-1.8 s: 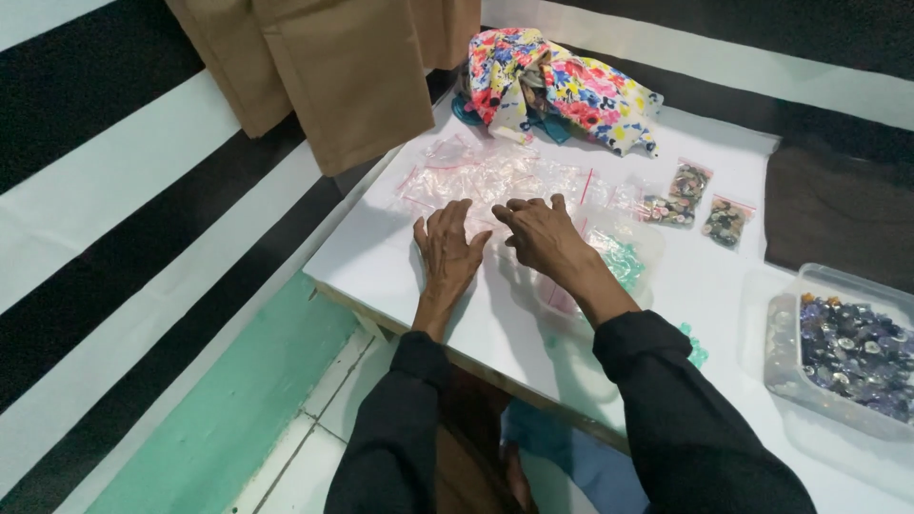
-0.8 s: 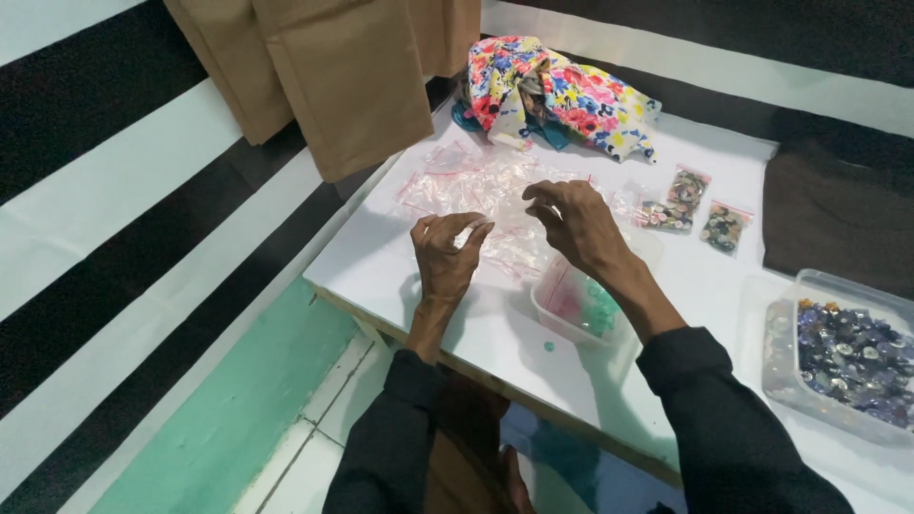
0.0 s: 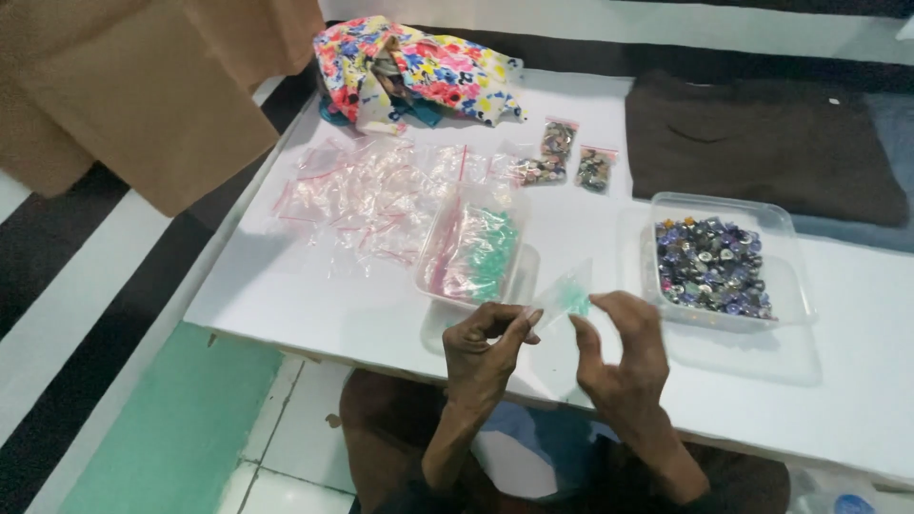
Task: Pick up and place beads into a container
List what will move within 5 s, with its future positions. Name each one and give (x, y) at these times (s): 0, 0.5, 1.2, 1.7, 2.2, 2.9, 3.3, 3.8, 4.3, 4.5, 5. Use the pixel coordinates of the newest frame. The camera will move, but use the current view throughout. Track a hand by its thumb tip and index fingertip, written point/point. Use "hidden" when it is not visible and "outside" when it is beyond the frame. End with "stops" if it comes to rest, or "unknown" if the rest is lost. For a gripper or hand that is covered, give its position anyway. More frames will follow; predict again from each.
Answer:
small clear zip bag: (563, 297) (570, 328) (569, 335) (553, 356) (529, 367) (509, 359) (445, 341) (443, 345) (557, 313) (553, 299) (550, 276)
left hand: (537, 314)/(532, 317) (573, 328)/(578, 325) (559, 332)/(558, 334) (536, 342)/(538, 343) (519, 401)/(536, 360) (494, 377)/(504, 363) (432, 348)/(435, 339) (433, 360)/(432, 355) (543, 314)/(555, 307) (537, 301)/(546, 293) (545, 286)/(545, 274)
right hand: (578, 319)/(597, 301) (579, 335)/(579, 316) (578, 343)/(580, 319) (582, 372)/(566, 354) (539, 386)/(536, 365) (528, 380)/(520, 361) (481, 355)/(463, 348) (492, 356)/(484, 348) (577, 306)/(583, 272) (578, 301)/(579, 280) (593, 300)/(587, 291)

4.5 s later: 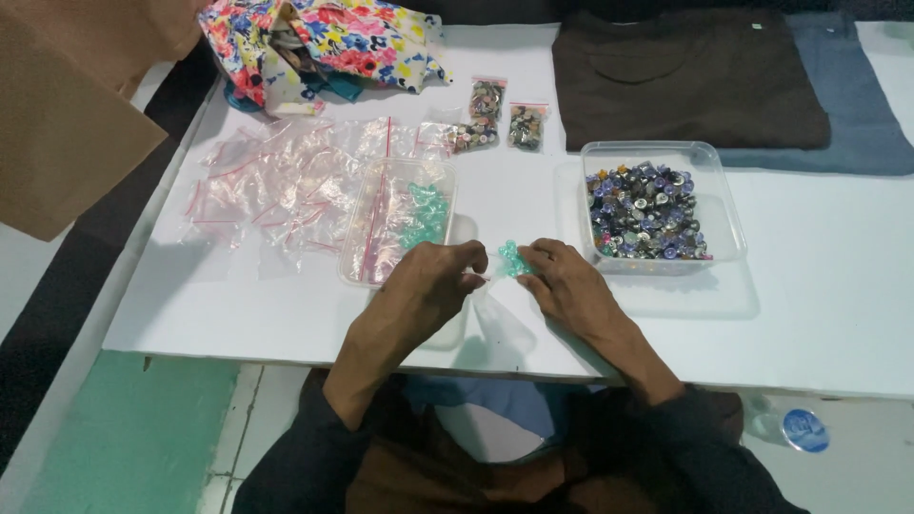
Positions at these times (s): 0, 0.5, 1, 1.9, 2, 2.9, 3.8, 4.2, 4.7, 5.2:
small clear zip bag: (488, 280) (481, 257) (487, 254) (474, 252) stops
left hand: (472, 283)/(481, 274) (477, 267)/(476, 255) (477, 257)/(477, 246) (468, 245)/(468, 241) (458, 242)/(459, 240) (459, 247)/(462, 237) (459, 248)/(462, 233) (463, 247)/(462, 234) (465, 249)/(467, 238) (471, 250)/(467, 238)
right hand: (521, 275)/(521, 252) (535, 271)/(530, 263) (500, 244)/(497, 227) (503, 243)/(494, 229) (520, 241)/(503, 215) (525, 266)/(515, 257) (517, 253)/(511, 236) (480, 232)/(474, 211) (520, 269)/(509, 262) (483, 240)/(473, 220)

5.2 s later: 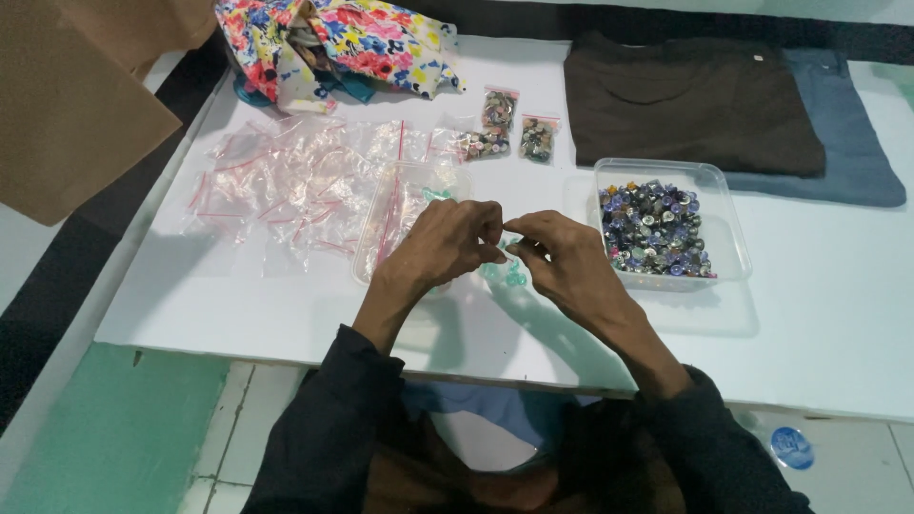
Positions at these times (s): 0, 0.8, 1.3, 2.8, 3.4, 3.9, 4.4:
small clear zip bag: (498, 258) (495, 256) (496, 258) (511, 264) (515, 274) (515, 248) (449, 186)
bunch of green beads: (514, 274) (484, 270) (485, 271) (508, 274) (513, 282) (511, 263) (451, 189)
left hand: (499, 255)/(496, 244) (491, 254)/(490, 242) (492, 256)/(493, 243) (512, 253)/(505, 245) (521, 269)/(518, 255) (516, 228)/(516, 221) (399, 152)/(396, 156)
right hand: (513, 246)/(504, 226) (525, 281)/(519, 276) (536, 250)/(531, 232) (525, 260)/(528, 226) (529, 265)/(521, 256) (522, 260)/(522, 231) (458, 185)/(469, 166)

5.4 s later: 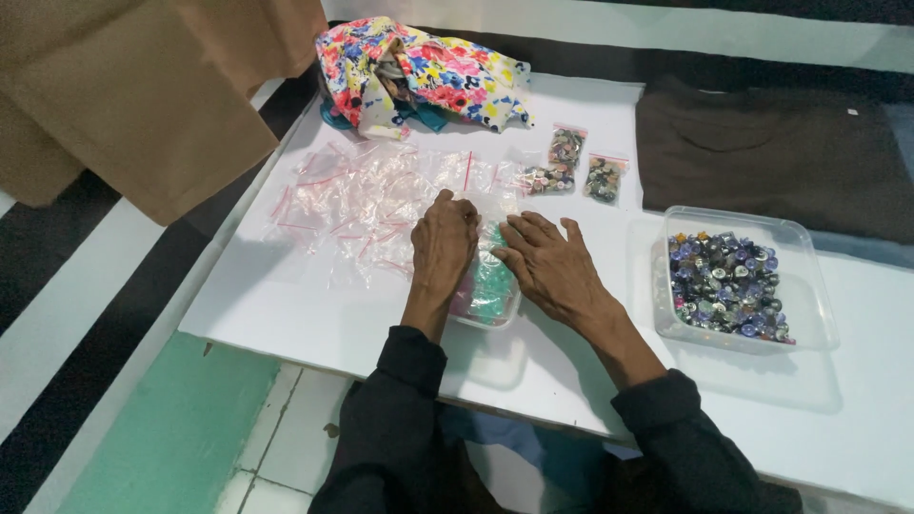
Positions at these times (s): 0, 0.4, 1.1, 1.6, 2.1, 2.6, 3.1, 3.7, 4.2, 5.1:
small clear zip bag: (488, 246) (493, 247) (485, 273) stops
bunch of green beads: (496, 246) (500, 244) (503, 275) stops
left hand: (472, 220)/(475, 221) (467, 226)/(476, 219) (500, 192)/(484, 195) (740, 303)/(764, 297) (687, 320)/(692, 327) (687, 324)/(696, 324) (687, 322)/(680, 332) (646, 309)/(659, 303) (633, 335)/(640, 331) (658, 328)/(659, 328)
right hand: (498, 251)/(498, 230) (503, 251)/(503, 232) (545, 261)/(543, 231) (770, 335)/(737, 338) (777, 346)/(733, 329) (760, 349)/(730, 335) (744, 331)/(732, 326) (669, 344)/(656, 332) (707, 323)/(685, 306) (701, 340)/(695, 332)

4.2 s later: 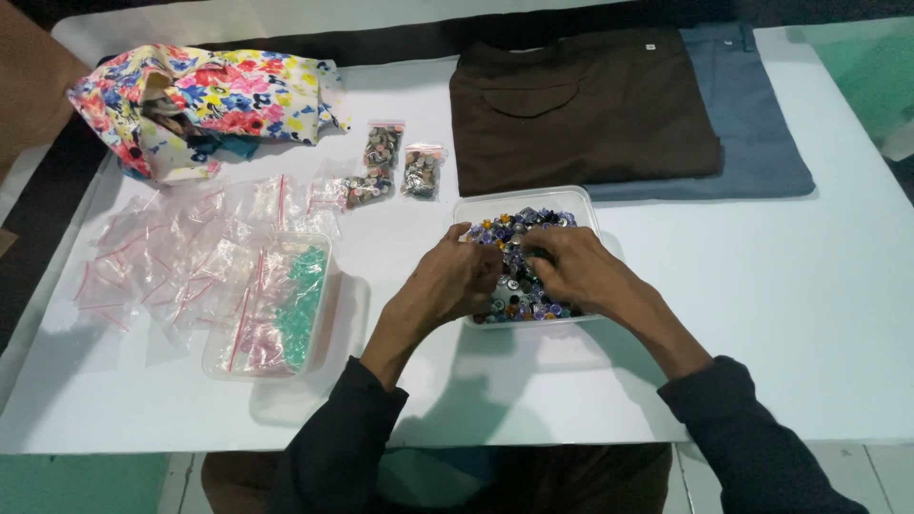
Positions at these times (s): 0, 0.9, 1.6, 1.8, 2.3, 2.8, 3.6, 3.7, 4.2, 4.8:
pinch of green beads: hidden hidden (545, 269) (536, 269) (419, 322) (421, 323) (424, 324) (426, 323) (433, 330) hidden
left hand: (483, 287)/(490, 281) (509, 274)/(514, 273) (541, 270)/(539, 261) (530, 270)/(532, 262) (417, 327)/(416, 326) (415, 331)/(410, 322) (418, 340)/(420, 313) (421, 338)/(420, 311) (419, 339)/(424, 317) (546, 297)/(563, 283)
right hand: (537, 261)/(520, 249) (559, 274)/(553, 268) (553, 282)/(545, 260) (546, 275)/(537, 254) (434, 328)/(421, 320) (419, 333)/(413, 318) (433, 334)/(422, 305) (433, 335)/(425, 304) (437, 333)/(434, 305) (591, 302)/(575, 303)

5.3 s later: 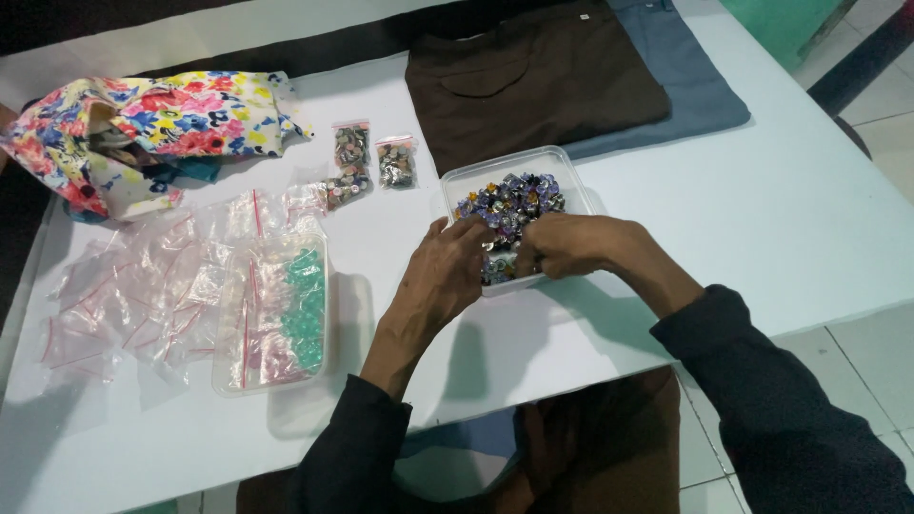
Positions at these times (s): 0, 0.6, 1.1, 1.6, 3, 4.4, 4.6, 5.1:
left hand: (481, 252)/(496, 241) (474, 243)/(491, 234) (481, 249)/(495, 243) (465, 247)/(488, 227) (479, 234)/(499, 220) (468, 220)/(487, 207) (470, 220)/(485, 208) (475, 222)/(487, 217)
right hand: (546, 266)/(526, 281) (547, 222)/(518, 217) (535, 219)/(514, 218) (517, 236)/(488, 247) (568, 255)/(545, 265) (548, 216)/(512, 210) (530, 242)/(507, 245) (526, 259)/(528, 254)

